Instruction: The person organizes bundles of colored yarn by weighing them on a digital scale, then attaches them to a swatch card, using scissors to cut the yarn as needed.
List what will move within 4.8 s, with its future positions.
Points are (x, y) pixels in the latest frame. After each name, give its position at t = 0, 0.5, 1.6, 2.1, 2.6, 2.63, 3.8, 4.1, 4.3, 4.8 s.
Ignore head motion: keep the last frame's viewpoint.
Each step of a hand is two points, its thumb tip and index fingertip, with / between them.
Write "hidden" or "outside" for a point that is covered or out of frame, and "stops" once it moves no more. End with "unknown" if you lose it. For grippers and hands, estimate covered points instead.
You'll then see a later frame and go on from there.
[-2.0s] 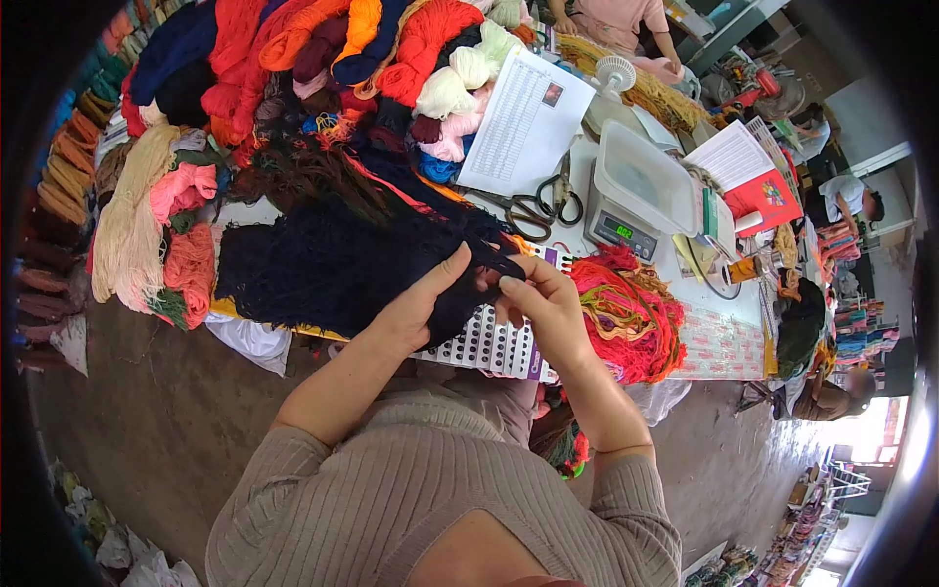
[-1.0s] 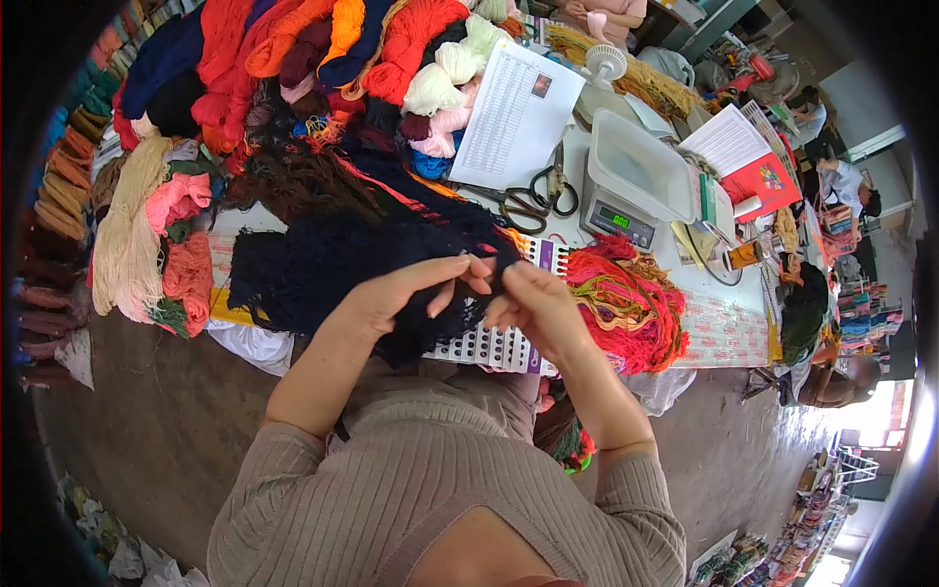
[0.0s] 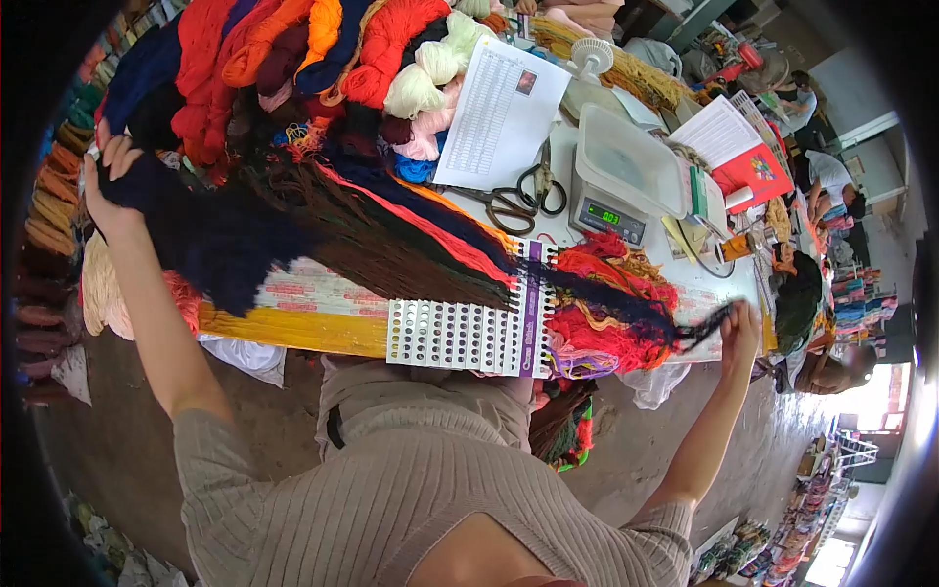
large navy yarn bundle: (213, 235) (258, 264) (351, 273) (331, 274) (333, 276) (327, 275) (301, 288) (346, 285) stops
small navy yarn bunch: (624, 305) (702, 131) (629, 167) stops
left hand: (89, 162)/(105, 135) (268, 234)/(278, 252) (478, 296)/(500, 285) (437, 272)/(471, 281) (276, 238)/(281, 256) (255, 243)/(259, 257) (228, 264)/(254, 264) (451, 290)/(482, 296) (455, 291)/(482, 298) (408, 271)/(444, 292)
right hand: (750, 304)/(742, 304) (869, 130)/(855, 116) (478, 320)/(477, 307) (485, 312)/(481, 307) (683, 181)/(660, 188) (711, 154)/(685, 154) (639, 232)/(640, 224) (473, 317)/(467, 304) (462, 313)/(463, 307) (537, 287)/(526, 280)

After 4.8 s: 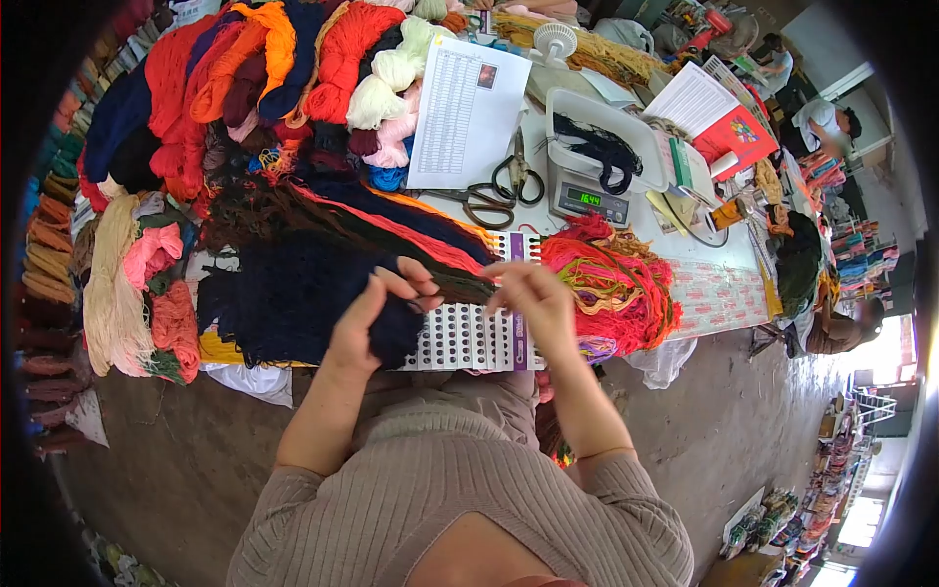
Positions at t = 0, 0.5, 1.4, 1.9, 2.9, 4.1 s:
large navy yarn bundle: (308, 298) (301, 298) (327, 299) (286, 305) (260, 309) (288, 306)
small navy yarn bunch: (602, 150) (602, 148) (509, 207) (528, 209) (693, 62) (569, 156)
left hand: (372, 278)/(410, 294) (390, 290)/(409, 312) (485, 262)/(490, 288) (349, 232)/(355, 244) (188, 318)/(189, 311) (337, 252)/(381, 242)
right hand: (509, 277)/(498, 272) (597, 189)/(610, 180) (506, 284)/(489, 290) (635, 178)/(621, 182) unknown

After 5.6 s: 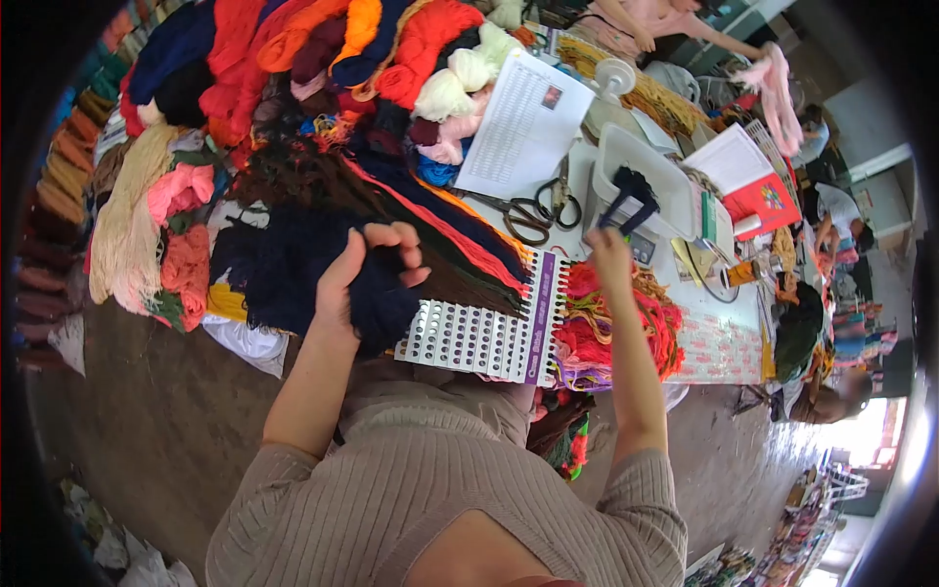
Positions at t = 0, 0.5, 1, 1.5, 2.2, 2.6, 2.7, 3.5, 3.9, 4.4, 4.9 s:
large navy yarn bundle: (311, 271) (325, 274) (327, 274) (342, 278) (341, 272) (349, 278) (341, 274) (242, 183) (268, 200) (296, 247) (314, 249)
small navy yarn bunch: (631, 197) (484, 277) hidden hidden hidden hidden hidden hidden hidden hidden hidden
small navy yarn bunch: hidden hidden hidden hidden (461, 279) (488, 291) (494, 290) (642, 320) (683, 289) (713, 154) (636, 181)
left hand: (347, 233)/(390, 242) (386, 237)/(436, 247) (400, 241)/(463, 251) (450, 265)/(481, 255) (452, 274)/(477, 253) (470, 308)/(467, 299) (411, 267)/(418, 280) (101, 113)/(108, 100) (217, 133)/(270, 106) (260, 194)/(317, 160) (378, 254)/(429, 263)
right hand: (588, 242)/(587, 244) (515, 247)/(496, 257) (508, 288)/(507, 268) (480, 293)/(483, 287) (489, 302)/(475, 315) (513, 288)/(496, 304) (534, 288)/(516, 302) (749, 367)/(748, 362) (814, 238)/(804, 231) (853, 139)/(845, 130) (650, 244)/(657, 237)

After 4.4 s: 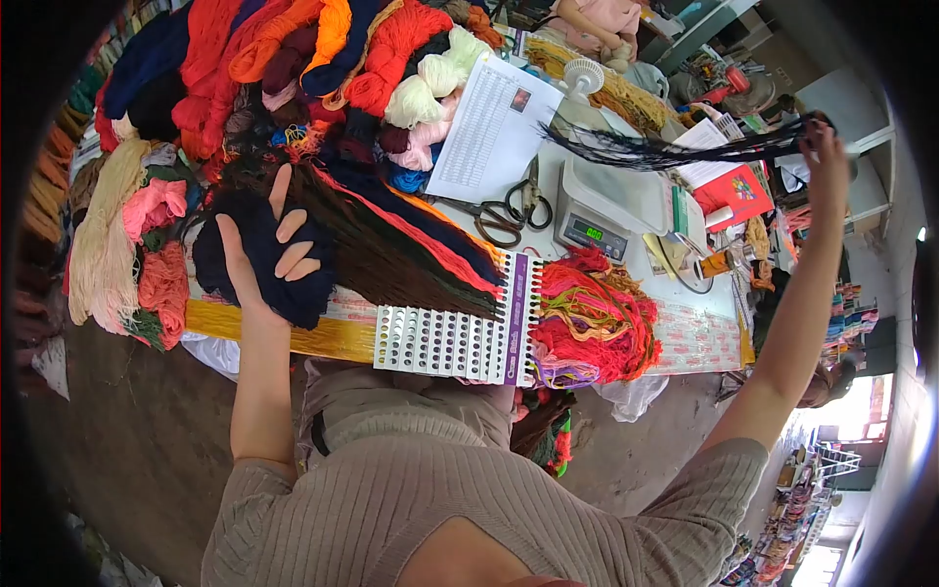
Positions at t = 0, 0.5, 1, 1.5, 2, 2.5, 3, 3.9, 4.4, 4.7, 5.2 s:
large navy yarn bundle: (271, 261) (290, 262) (336, 274) (325, 276) (325, 274) (322, 275) (324, 275) (305, 279) (279, 279) (278, 280) (294, 284)
small navy yarn bunch: (682, 150) (606, 180) stops
left hand: (235, 208)/(290, 173) (354, 265)/(404, 272) (458, 290)/(478, 288) (425, 270)/(456, 283) (424, 261)/(453, 268) (430, 258)/(454, 266) (429, 260)/(452, 269) (242, 242)/(245, 247) (203, 269)/(208, 262) (201, 271)/(207, 263) (204, 267)/(230, 194)
right hand: (825, 129)/(816, 120) (622, 241)/(628, 233) (445, 317)/(448, 307) (474, 318)/(471, 316) (487, 312)/(478, 319) (490, 311)/(478, 319) (492, 313)/(481, 321) (684, 166)/(666, 170) unknown

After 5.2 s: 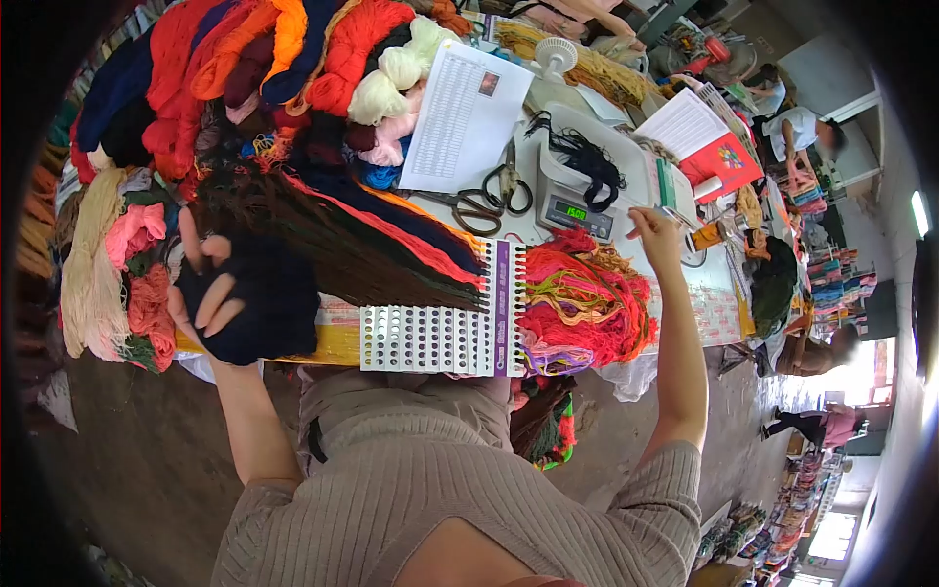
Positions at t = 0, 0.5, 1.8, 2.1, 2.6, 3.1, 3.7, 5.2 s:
large navy yarn bundle: (261, 298) (287, 298) (276, 312) (261, 318) (278, 310) (296, 295) (272, 298) (195, 283)
small navy yarn bunch: (587, 158) (587, 158) (456, 215) (417, 263) hidden hidden hidden hidden
small navy yarn bunch: hidden hidden hidden hidden hidden hidden (418, 249) (653, 150)
left hand: (173, 292)/(190, 217) (260, 264)/(277, 264) (309, 242)/(390, 208) (286, 243)/(374, 215) (389, 276)/(418, 234) (398, 273)/(406, 220) (360, 265)/(382, 222) (123, 246)/(138, 200)
right hand: (633, 216)/(632, 212) (602, 234)/(602, 224) (452, 232)/(457, 249) (430, 333)/(433, 323) (407, 293)/(408, 281) (422, 285)/(432, 277) (431, 257)/(424, 267) (817, 104)/(801, 92)

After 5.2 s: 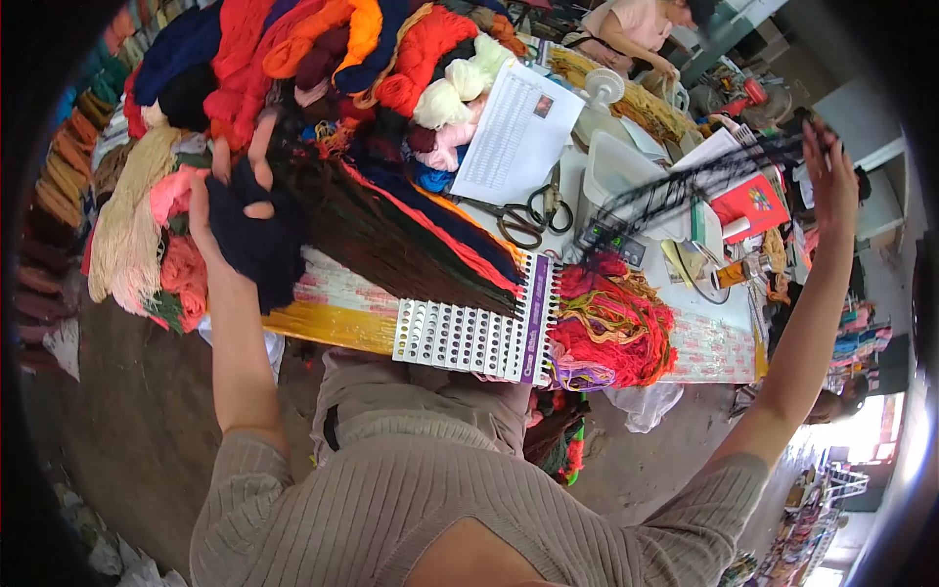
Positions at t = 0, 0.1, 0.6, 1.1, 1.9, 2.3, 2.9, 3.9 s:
large navy yarn bundle: (261, 235) (274, 243) (281, 251) (324, 250) (320, 319) (284, 358) (343, 348) (363, 243)
small navy yarn bunch: (690, 183) (701, 160) (674, 180) (634, 198) stops
left hand: (193, 184)/(220, 143) (215, 186)/(234, 170) (232, 195)/(248, 193) (295, 193)/(335, 204) (448, 353)/(467, 336) (422, 415)/(442, 397) (417, 375)/(441, 365) (436, 247)/(450, 253)
right hand: (837, 146)/(823, 134) (857, 128)/(843, 115) (734, 136)/(724, 129) (637, 256)/(638, 246) (439, 357)/(436, 350) (419, 406)/(416, 402) (423, 390)/(425, 381) (451, 292)/(449, 298)

